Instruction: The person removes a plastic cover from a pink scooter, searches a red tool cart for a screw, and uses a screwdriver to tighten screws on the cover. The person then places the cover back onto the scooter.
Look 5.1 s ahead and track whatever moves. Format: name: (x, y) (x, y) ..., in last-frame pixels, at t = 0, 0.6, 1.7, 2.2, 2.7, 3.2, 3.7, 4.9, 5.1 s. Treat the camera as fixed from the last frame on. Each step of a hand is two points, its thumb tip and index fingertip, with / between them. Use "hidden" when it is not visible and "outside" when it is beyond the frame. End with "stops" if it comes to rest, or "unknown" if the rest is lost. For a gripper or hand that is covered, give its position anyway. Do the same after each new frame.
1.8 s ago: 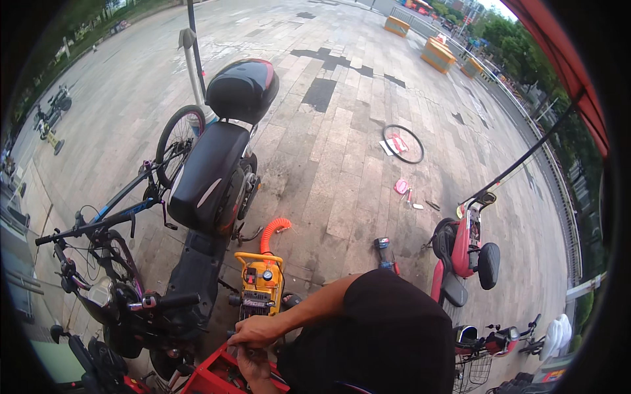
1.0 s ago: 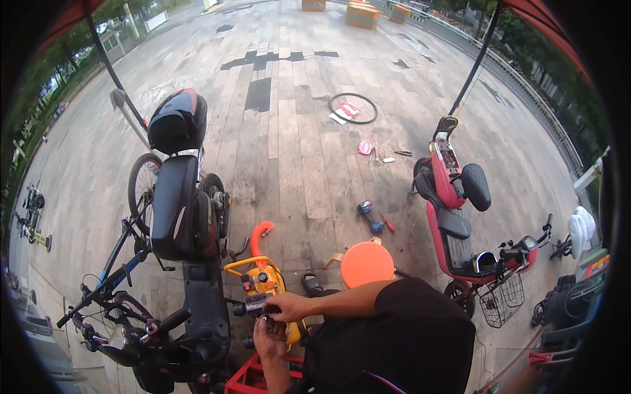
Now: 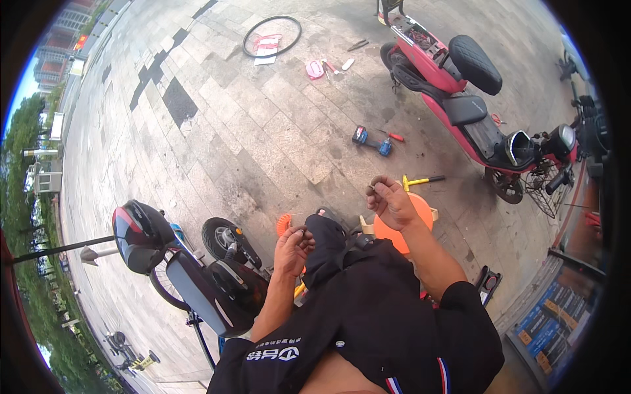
black and yellow screwdriver: (326, 70) (326, 70) (326, 70) (324, 75) (325, 74) (319, 11) outside outside outside
small silver screw: (374, 189) (315, 82) (319, 51) hidden hidden hidden outside outside outside
small metal washer: hidden (242, 113) (292, 32) hidden hidden hidden outside outside outside
left hand: (298, 232)/(302, 227) (240, 112)/(245, 110) (294, 30)/(294, 31) (288, 31)/(289, 32) (285, 22)/(286, 24) (299, 10)/(299, 11) outside outside outside
right hand: (377, 185)/(374, 181) (318, 85)/(318, 81) (317, 48)/(317, 52) (317, 73)/(325, 80) (317, 75)/(324, 77) (315, 18)/(322, 20) outside outside outside

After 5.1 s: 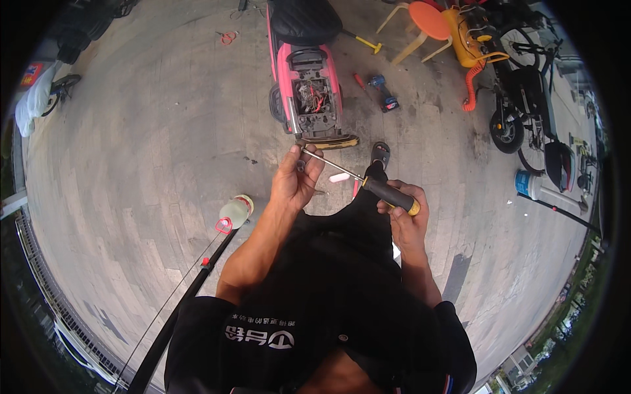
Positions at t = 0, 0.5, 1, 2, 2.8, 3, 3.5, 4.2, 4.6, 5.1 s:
black and yellow screwdriver: (367, 183) (435, 113) (393, 82) (334, 70) (330, 81) (327, 72) (332, 68) (336, 75) (339, 81) (327, 75)
small silver screw: (302, 150) (368, 120) (346, 124) (336, 128) (339, 142) (340, 137) (346, 136) (337, 140) (335, 137) (325, 135)
small metal washer: (301, 164) (374, 138) (368, 131) (355, 119) (349, 168) (347, 164) (343, 140) (337, 144) (335, 135) (325, 134)
left hand: (294, 147)/(302, 145) (362, 120)/(363, 121) (342, 125)/(345, 122) (342, 124)/(340, 123) (345, 171)/(335, 170) (343, 166)/(334, 167) (332, 163)/(326, 143) (331, 146)/(313, 160) (331, 143)/(309, 140) (338, 157)/(331, 182)
right hand: (396, 206)/(401, 188) (447, 121)/(440, 110) (411, 82)/(399, 76) (347, 61)/(338, 71) (342, 72)/(334, 81) (341, 63)/(333, 72) (338, 54)/(329, 65) (345, 61)/(333, 69) (344, 66)/(335, 79) (337, 64)/(328, 73)

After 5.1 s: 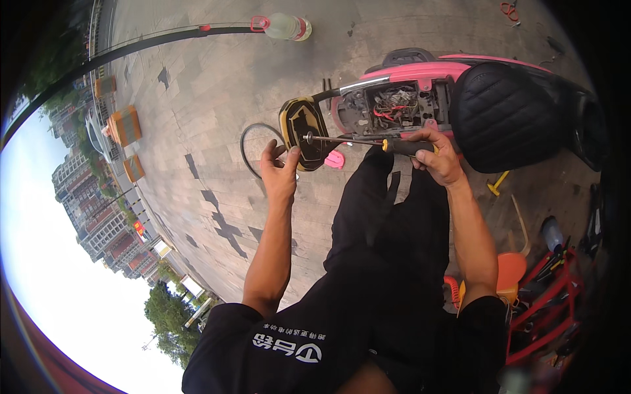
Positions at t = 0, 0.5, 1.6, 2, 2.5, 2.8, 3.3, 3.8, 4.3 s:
black and yellow screwdriver: (385, 145) (369, 145) (363, 142) (361, 144) (364, 145) (362, 148) (365, 149) (376, 148) (409, 148)
black and yellow plastic cover: (304, 133) (304, 132) (303, 131) (303, 131) (303, 131) (303, 131) (302, 132) (302, 131) (317, 133)
left hand: (294, 149)/(276, 142) (300, 147)/(292, 140) (304, 151)/(291, 141) (305, 152)/(294, 141) (306, 150)/(295, 141) (307, 150)/(295, 141) (309, 151)/(294, 139) (315, 151)/(299, 141) (327, 157)/(312, 152)
right hand: (418, 156)/(408, 140) (400, 152)/(392, 139) (395, 151)/(387, 135) (395, 156)/(388, 138) (399, 157)/(391, 138) (395, 160)/(388, 142) (394, 162)/(386, 141) (401, 161)/(393, 139) (418, 163)/(413, 141)

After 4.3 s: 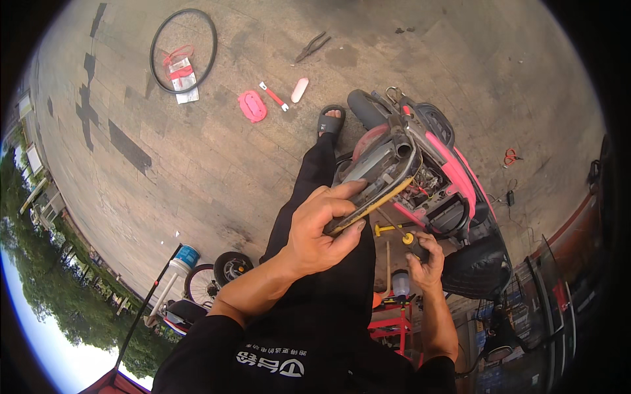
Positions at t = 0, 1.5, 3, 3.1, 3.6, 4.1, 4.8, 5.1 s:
black and yellow screwdriver: (407, 238) (423, 258) (411, 251) (412, 253) (410, 248) (412, 252) (416, 254) (415, 248)
black and yellow plastic cover: (377, 187) (401, 192) (348, 167) stops
left hand: (360, 224)/(353, 209) (369, 234)/(382, 196) (334, 203)/(337, 181) (333, 203)/(336, 181) (333, 201)/(339, 177) (334, 201)/(337, 182) stops
right hand: (404, 255)/(421, 243) (413, 267)/(433, 253) (417, 271)/(430, 248) (418, 273)/(425, 250) (419, 273)/(430, 253) (429, 269)/(421, 254) (426, 270)/(433, 254) (428, 269)/(431, 254)

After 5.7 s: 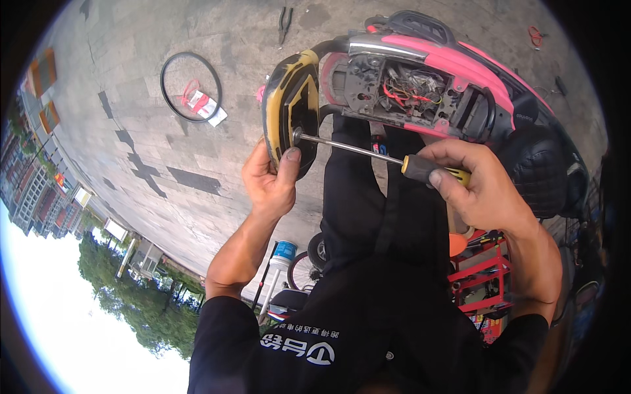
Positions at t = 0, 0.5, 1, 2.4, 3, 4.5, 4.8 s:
black and yellow screwdriver: (405, 164) (403, 158) (403, 161) (415, 160) (413, 165) (414, 169) (429, 170)
black and yellow plastic cover: (292, 114) (289, 114) (293, 113) (302, 109) (303, 108) (305, 110) (317, 118)
small silver screw: (298, 135) (300, 134) (299, 133) (310, 131) (315, 130) (328, 130) hidden
small metal washer: (297, 135) (299, 134) (298, 133) (309, 131) (314, 130) hidden hidden
left hand: (293, 150)/(289, 131) (286, 149)/(284, 131) (293, 148)/(289, 129) (303, 149)/(296, 123) (307, 147)/(296, 117) (309, 150)/(300, 120) (320, 156)/(299, 144)
right hand: (433, 178)/(424, 155) (435, 177)/(430, 149) (430, 186)/(425, 163) (441, 185)/(438, 157) (439, 189)/(428, 161) (435, 199)/(431, 172) (437, 187)/(440, 160)

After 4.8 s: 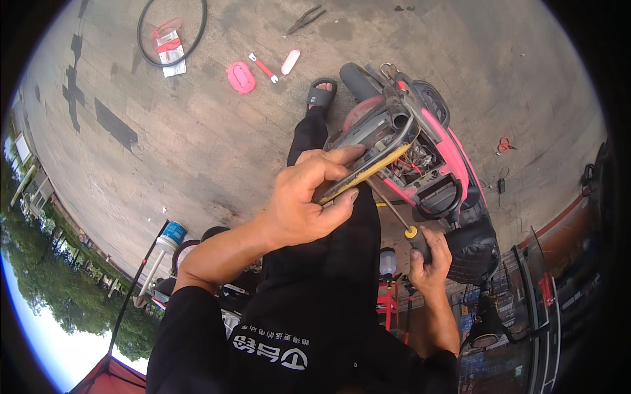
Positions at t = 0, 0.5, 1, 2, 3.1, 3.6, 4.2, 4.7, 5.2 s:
black and yellow screwdriver: (410, 232) (421, 245) hidden hidden (402, 229) (404, 201) (383, 136) (400, 177) (397, 230)
black and yellow plastic cover: (373, 162) (392, 168) (395, 172) (397, 172) (367, 148) (353, 137) (351, 141) (382, 180) (420, 179)
left hand: (351, 194)/(344, 176) (365, 217)/(358, 196) (364, 221)/(358, 198) (361, 226)/(357, 196) (342, 188)/(338, 172) (331, 170)/(326, 158) (342, 182)/(341, 158) (370, 218)/(372, 200) (404, 173)/(408, 168)
right hand: (413, 248)/(422, 228) (412, 255)/(420, 241) (413, 253)/(421, 237) (408, 238)/(417, 215) (392, 238)/(401, 225) (390, 210)/(394, 201) (368, 150)/(365, 122) (391, 195)/(381, 162) (388, 233)/(393, 223)

